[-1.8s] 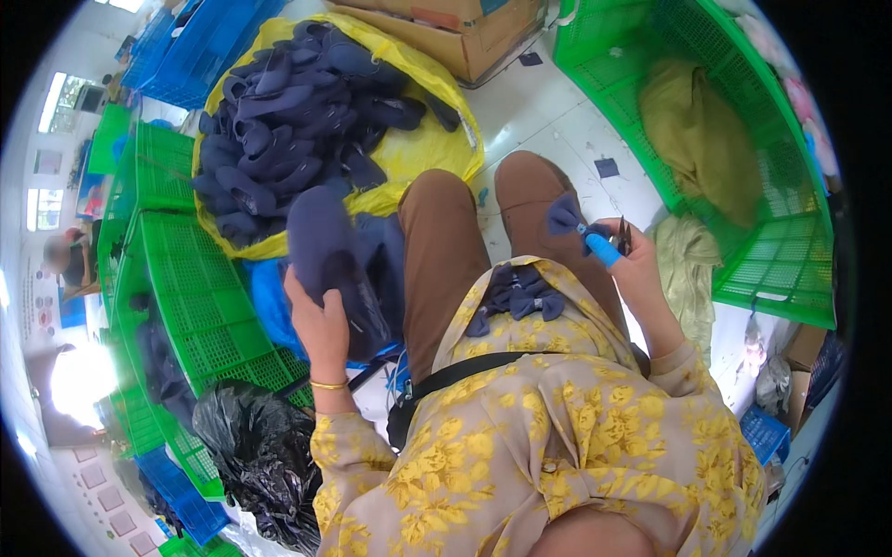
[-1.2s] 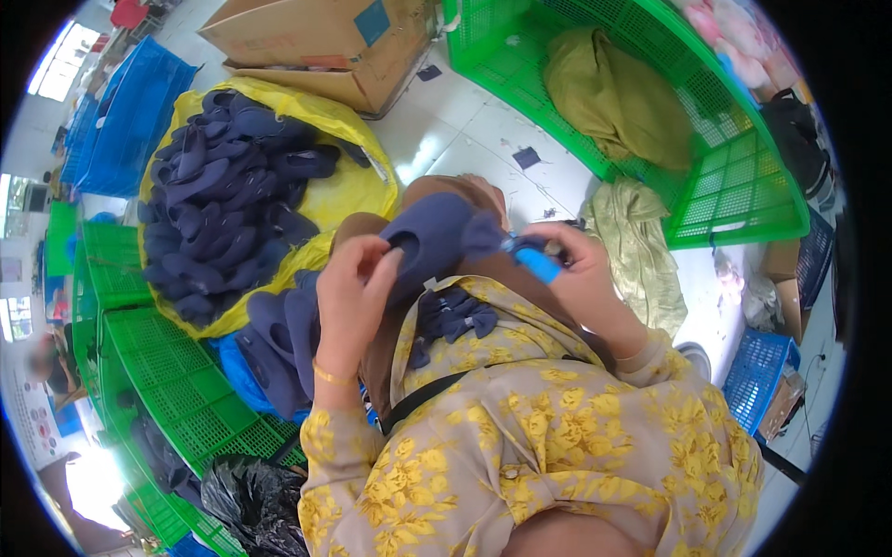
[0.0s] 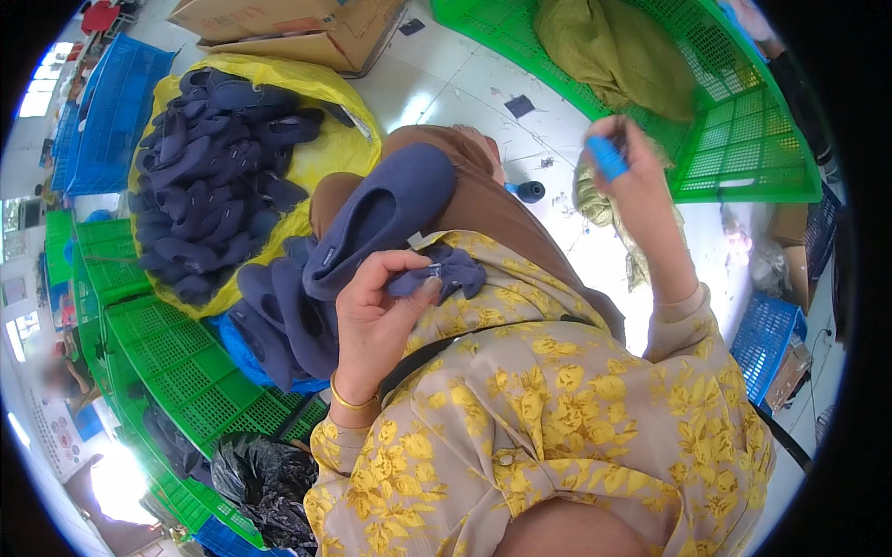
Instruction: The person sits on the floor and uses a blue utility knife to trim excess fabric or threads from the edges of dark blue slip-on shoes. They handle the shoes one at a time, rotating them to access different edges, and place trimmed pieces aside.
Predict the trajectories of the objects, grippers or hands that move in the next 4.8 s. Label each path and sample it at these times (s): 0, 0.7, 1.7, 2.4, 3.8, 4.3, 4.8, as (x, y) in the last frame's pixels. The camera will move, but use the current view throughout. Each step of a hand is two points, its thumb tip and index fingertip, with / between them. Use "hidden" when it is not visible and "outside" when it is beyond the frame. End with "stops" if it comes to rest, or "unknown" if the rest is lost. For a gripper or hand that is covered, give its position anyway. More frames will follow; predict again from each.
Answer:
dark blue fabric bow: (426, 276) (440, 290) (445, 310) (449, 311) (456, 325) stops
black thread snips: (617, 139) (526, 250) (512, 257) (515, 260) (515, 280) (504, 268) (497, 258)
left hand: (429, 284)/(423, 262) (439, 301)/(434, 275) (444, 315)/(445, 296) (449, 316)/(448, 297) (445, 329)/(452, 314) (447, 323)/(450, 309) (453, 319)/(454, 304)
right hand: (591, 145)/(584, 137) (519, 282)/(474, 270) (522, 292)/(471, 290) (501, 303)/(473, 295) (526, 302)/(485, 308) (514, 302)/(471, 307) (509, 298)/(465, 301)

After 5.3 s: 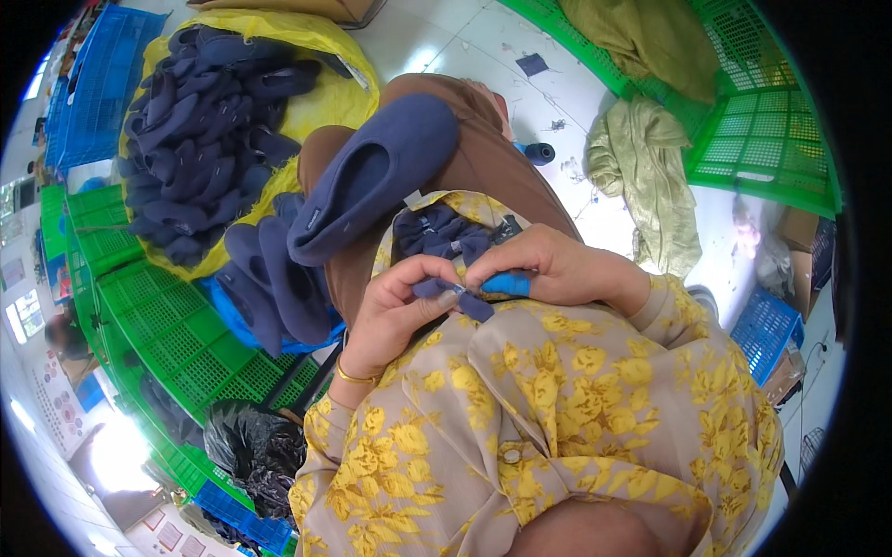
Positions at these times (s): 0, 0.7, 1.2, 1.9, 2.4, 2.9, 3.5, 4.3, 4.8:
dark blue slip-on shoe: (375, 177) (375, 177) (375, 177) (375, 177) (375, 177) (375, 177) (389, 163) (393, 188) (391, 184)
dark blue fabric bow: (456, 295) (457, 296) (464, 294) (432, 266) (434, 255) (413, 228) (456, 140) (437, 162) (439, 165)
black thread snips: (507, 234) (505, 235) (508, 237) (501, 243) (625, 110) hidden (508, 157) (488, 167) (477, 172)
sewing needle with dark thread: hidden (462, 285) hidden hidden (548, 194) hidden hidden hidden hidden
left hand: (455, 298)/(458, 279) (456, 299)/(458, 280) (462, 297)/(464, 280) (445, 269)/(445, 257) (433, 256)/(436, 256) (403, 222)/(407, 229) (370, 169)/(375, 169) (418, 181)/(423, 174) (432, 167)/(429, 179)
right hand: (512, 282)/(468, 282) (509, 283)/(469, 286) (496, 291)/(482, 284) (486, 264)/(462, 256) (620, 108)/(599, 90) unknown

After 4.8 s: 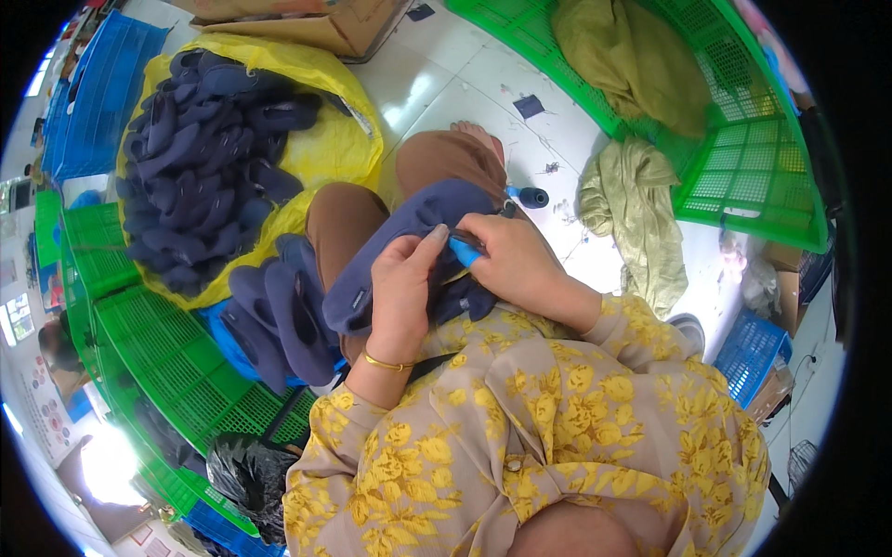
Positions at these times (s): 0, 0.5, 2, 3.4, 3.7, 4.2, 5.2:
dark blue fabric bow: (446, 230) (440, 231) (428, 254) (431, 253) (421, 260) (440, 267) (445, 266)
black thread snips: (481, 237) (478, 244) (482, 253) (483, 220) (663, 85) (779, 128) (492, 266)
left hand: (440, 233)/(436, 244) (438, 234)/(436, 244) (423, 258)/(424, 251) (433, 263)/(440, 254) (416, 265)/(424, 258) (438, 271)/(445, 256) unknown
right hand: (469, 249)/(467, 239) (460, 257)/(465, 240) (465, 268)/(455, 249) (463, 221)/(456, 205) (666, 86)/(646, 74) (754, 124)/(748, 113) (495, 280)/(467, 261)

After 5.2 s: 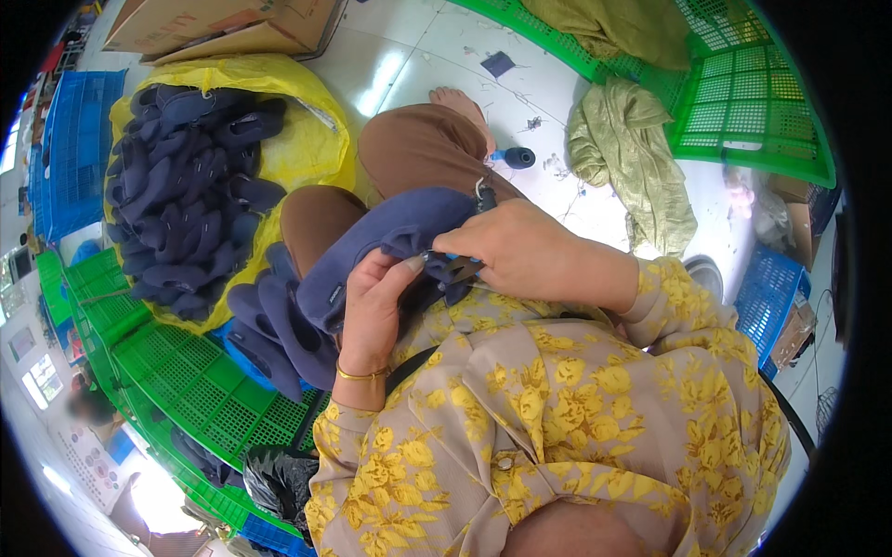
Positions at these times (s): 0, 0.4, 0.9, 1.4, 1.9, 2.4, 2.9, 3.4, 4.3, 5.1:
dark blue slip-on shoe: (379, 243) (380, 243) (378, 247) (373, 249) (369, 242) (369, 242) (365, 249) (363, 253) (364, 253) (294, 251)
dark blue fabric bow: (420, 256) (423, 255) (420, 241) (426, 236) (440, 230) (433, 223) (427, 214) (422, 231) hidden hidden
black thread snips: (471, 248) (471, 250) (455, 255) (446, 251) (466, 199) (462, 194) (446, 212) (437, 223) (416, 247) hidden
right hand: (476, 262)/(443, 246) (473, 264)/(452, 252) (473, 267)/(469, 259) (464, 253)/(462, 248) (471, 216)/(442, 220) (456, 219)/(445, 205) (442, 224)/(436, 185) (436, 220)/(420, 199) (422, 260)/(402, 259) outside

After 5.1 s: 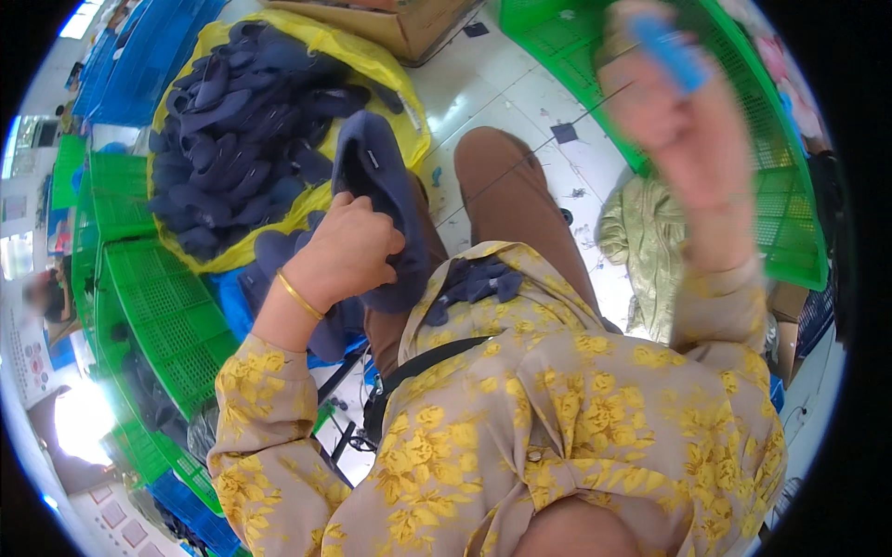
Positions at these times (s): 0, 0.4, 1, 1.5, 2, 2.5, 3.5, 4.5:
dark blue slip-on shoe: (381, 202) (406, 219) (401, 230) (403, 231) (406, 230) (404, 230) (408, 230) (411, 224)
black thread snips: hidden hidden hidden (483, 223) (461, 272) (455, 278) (453, 283) (429, 287)
sewing needle with dark thread: (613, 92) (522, 194) (442, 278) (434, 286) (426, 294) hidden hidden hidden
left hand: (393, 275)/(387, 258) (411, 300)/(408, 285) (410, 301)/(400, 286) (405, 303)/(405, 290) (400, 312)/(406, 297) (404, 312)/(404, 300) (409, 308)/(408, 300) (407, 305)/(402, 299)

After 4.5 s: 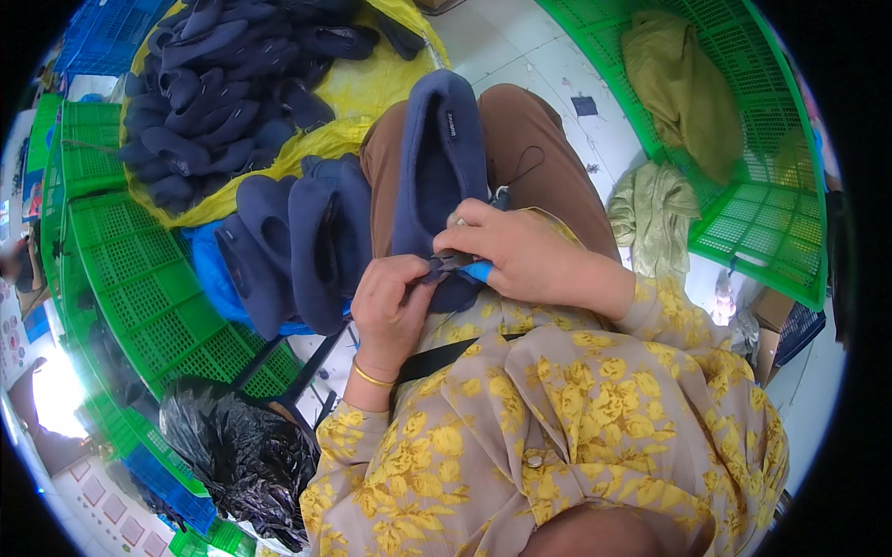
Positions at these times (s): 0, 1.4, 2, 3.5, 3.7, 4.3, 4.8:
dark blue fabric bow: (435, 273) (457, 271) (450, 270) stops
black thread snips: (460, 256) (492, 250) (479, 250) (486, 265) (486, 266) (474, 268) (462, 263)
right hand: (469, 261)/(446, 248) (492, 264)/(477, 254) (489, 257)/(457, 249) (493, 272)/(475, 268) (493, 272)/(483, 270) (491, 278)/(476, 261) (476, 269)/(464, 251)

